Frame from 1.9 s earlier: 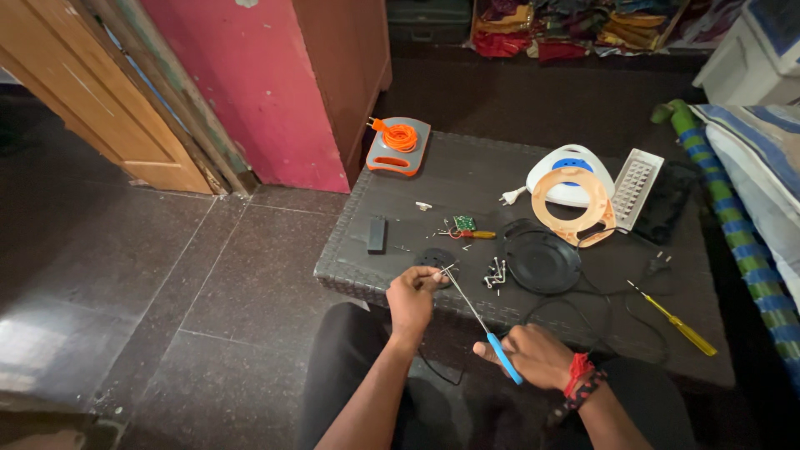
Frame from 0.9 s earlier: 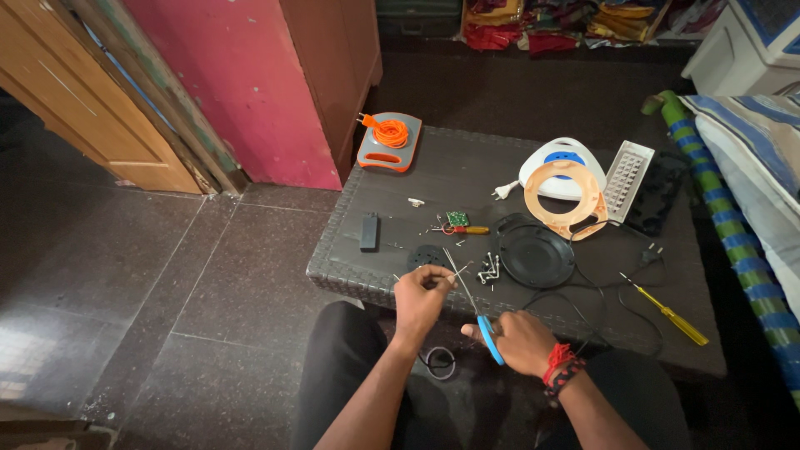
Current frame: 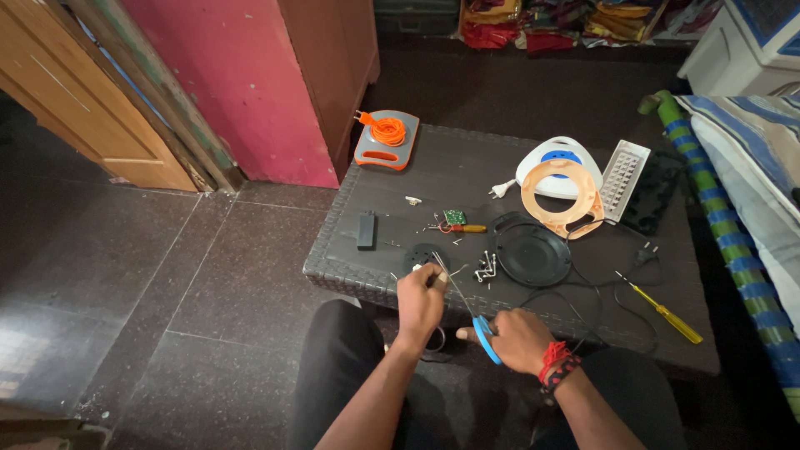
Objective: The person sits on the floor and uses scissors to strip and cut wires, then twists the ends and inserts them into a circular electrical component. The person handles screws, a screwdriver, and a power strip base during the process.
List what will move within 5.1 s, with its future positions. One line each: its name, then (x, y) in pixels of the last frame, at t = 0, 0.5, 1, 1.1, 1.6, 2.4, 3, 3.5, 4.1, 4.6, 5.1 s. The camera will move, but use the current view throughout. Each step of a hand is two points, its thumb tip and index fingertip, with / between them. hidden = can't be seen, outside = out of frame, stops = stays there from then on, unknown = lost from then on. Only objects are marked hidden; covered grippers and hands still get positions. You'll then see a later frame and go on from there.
blue-handled scissors: (472, 315) (479, 315) (486, 314) (488, 313) (515, 307) (622, 276) stops
thin black electrical cord: (450, 275) (456, 273) (461, 277) (465, 275) (466, 270) (482, 284) (485, 292) (489, 291) (491, 287) (471, 282) (488, 284)
left hand: (443, 276)/(444, 277) (451, 274)/(453, 276) (456, 281)/(453, 274) (458, 279)/(456, 273) (463, 275)/(459, 270) (478, 284)/(476, 280) (482, 293)/(481, 289) (486, 292)/(484, 289) (484, 288)/(482, 286) (466, 284)/(466, 279) (485, 288)/(483, 281)
right hand: (459, 337)/(510, 355) (463, 333)/(514, 352) (474, 330)/(516, 356) (482, 330)/(515, 360) (531, 325)/(548, 352) (599, 282)/(605, 294) (497, 293)/(491, 286) (499, 295)/(498, 287) (504, 289)/(504, 281) (491, 289)/(484, 276) (499, 279)/(496, 276)

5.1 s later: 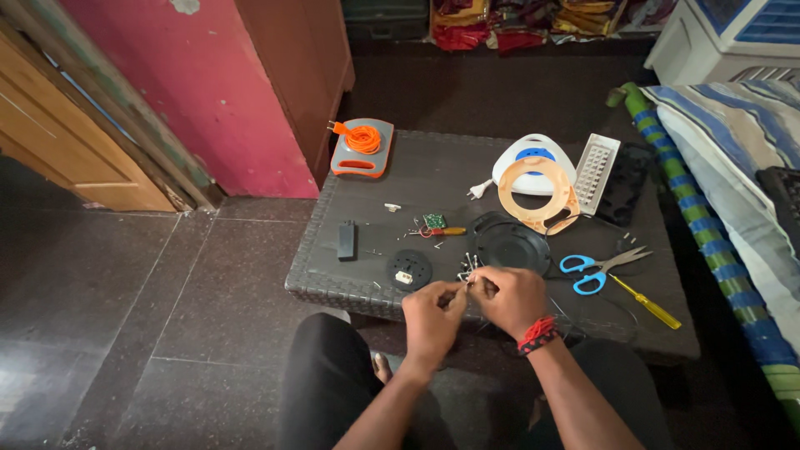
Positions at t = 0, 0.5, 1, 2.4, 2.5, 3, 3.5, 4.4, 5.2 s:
thin black electrical cord: (465, 285) (402, 280) (419, 280) (410, 275) (421, 277) (438, 283) (454, 288) stops
left hand: (462, 289)/(460, 282) (399, 283)/(398, 285) (416, 281)/(414, 277) (410, 276)/(408, 276) (421, 279)/(420, 279) (435, 288)/(430, 283) (445, 293)/(436, 277) (452, 292)/(452, 284) (452, 290)/(450, 286)
right hand: (475, 279)/(472, 276) (528, 253)/(522, 250) (441, 273)/(437, 253) (476, 253)/(476, 230) (457, 256)/(457, 230) (454, 276)/(449, 264) (462, 285)/(458, 277) (463, 286)/(461, 275) (473, 282)/(463, 277)

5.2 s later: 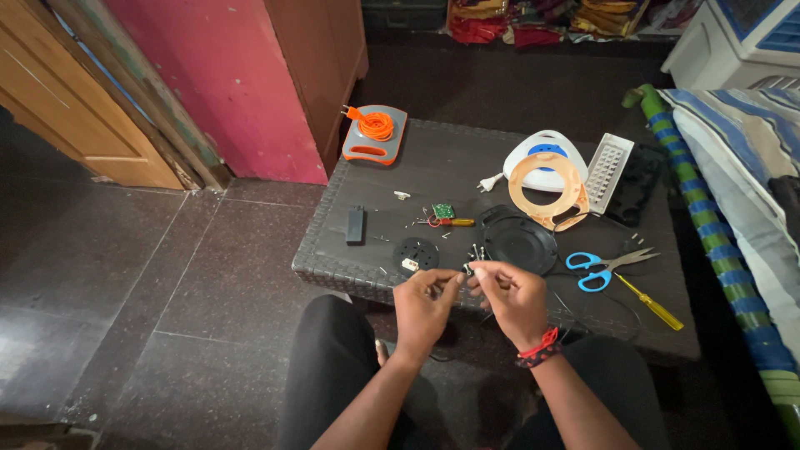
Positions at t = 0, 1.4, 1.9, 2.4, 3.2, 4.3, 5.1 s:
thin black electrical cord: (465, 276) (466, 286) (464, 285) (464, 283) (466, 286) (462, 289) (465, 295)
left hand: (460, 278)/(458, 274) (463, 283)/(468, 284) (464, 283)/(469, 284) (464, 284)/(461, 278) (467, 286)/(478, 280) (464, 286)/(468, 293) (464, 292)/(468, 297)
right hand: (480, 271)/(471, 266) (489, 272)/(475, 268) (475, 286)/(467, 280) (474, 284)/(467, 277) (474, 287)/(471, 281) (473, 290)/(466, 285) (474, 289)/(475, 292)

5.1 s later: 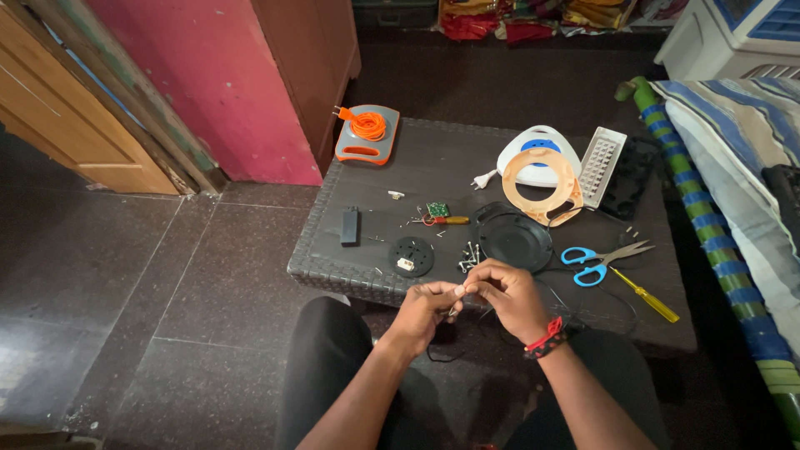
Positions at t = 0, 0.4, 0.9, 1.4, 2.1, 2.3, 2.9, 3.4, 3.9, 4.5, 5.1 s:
thin black electrical cord: (460, 291) (462, 283) (457, 283) (464, 282) (455, 277) (452, 285) (458, 286) (462, 274) (458, 277) (459, 277) (464, 283)
left hand: (458, 288)/(463, 293) (458, 284)/(462, 285) (456, 282)/(460, 286) (458, 285)/(458, 278) (449, 270)/(451, 270) (443, 265)/(446, 267) (446, 269)/(448, 269) (454, 274)/(459, 268) (465, 279)/(467, 274) (459, 276)/(464, 273) (461, 281)/(466, 281)

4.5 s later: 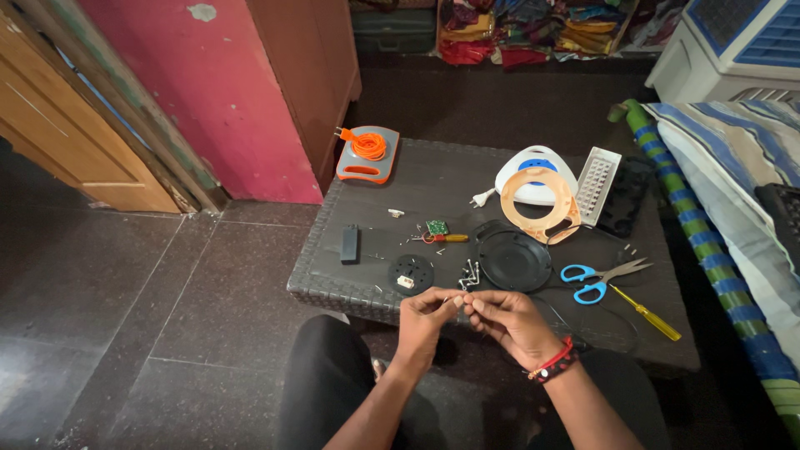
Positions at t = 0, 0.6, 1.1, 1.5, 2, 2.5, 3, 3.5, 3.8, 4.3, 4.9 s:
left hand: (459, 298)/(464, 294) (461, 303)/(467, 302) (458, 298)/(460, 299) (462, 302)/(465, 302) (460, 300)/(467, 305) (462, 304)/(468, 305) (457, 302)/(461, 308) (459, 306)/(457, 314) (461, 307)/(454, 316) (463, 305)/(465, 313) (468, 306)/(469, 309)

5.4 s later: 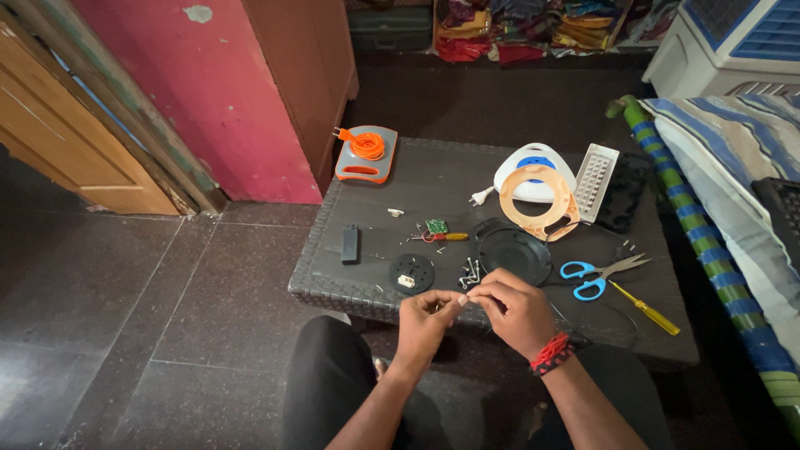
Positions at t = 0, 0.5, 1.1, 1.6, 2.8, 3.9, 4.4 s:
right hand: (473, 295)/(473, 291) (477, 303)/(477, 303) (473, 299)/(471, 289) (467, 301)/(469, 294) (478, 305)/(470, 308) (475, 300)/(472, 297) (480, 308)/(470, 313)

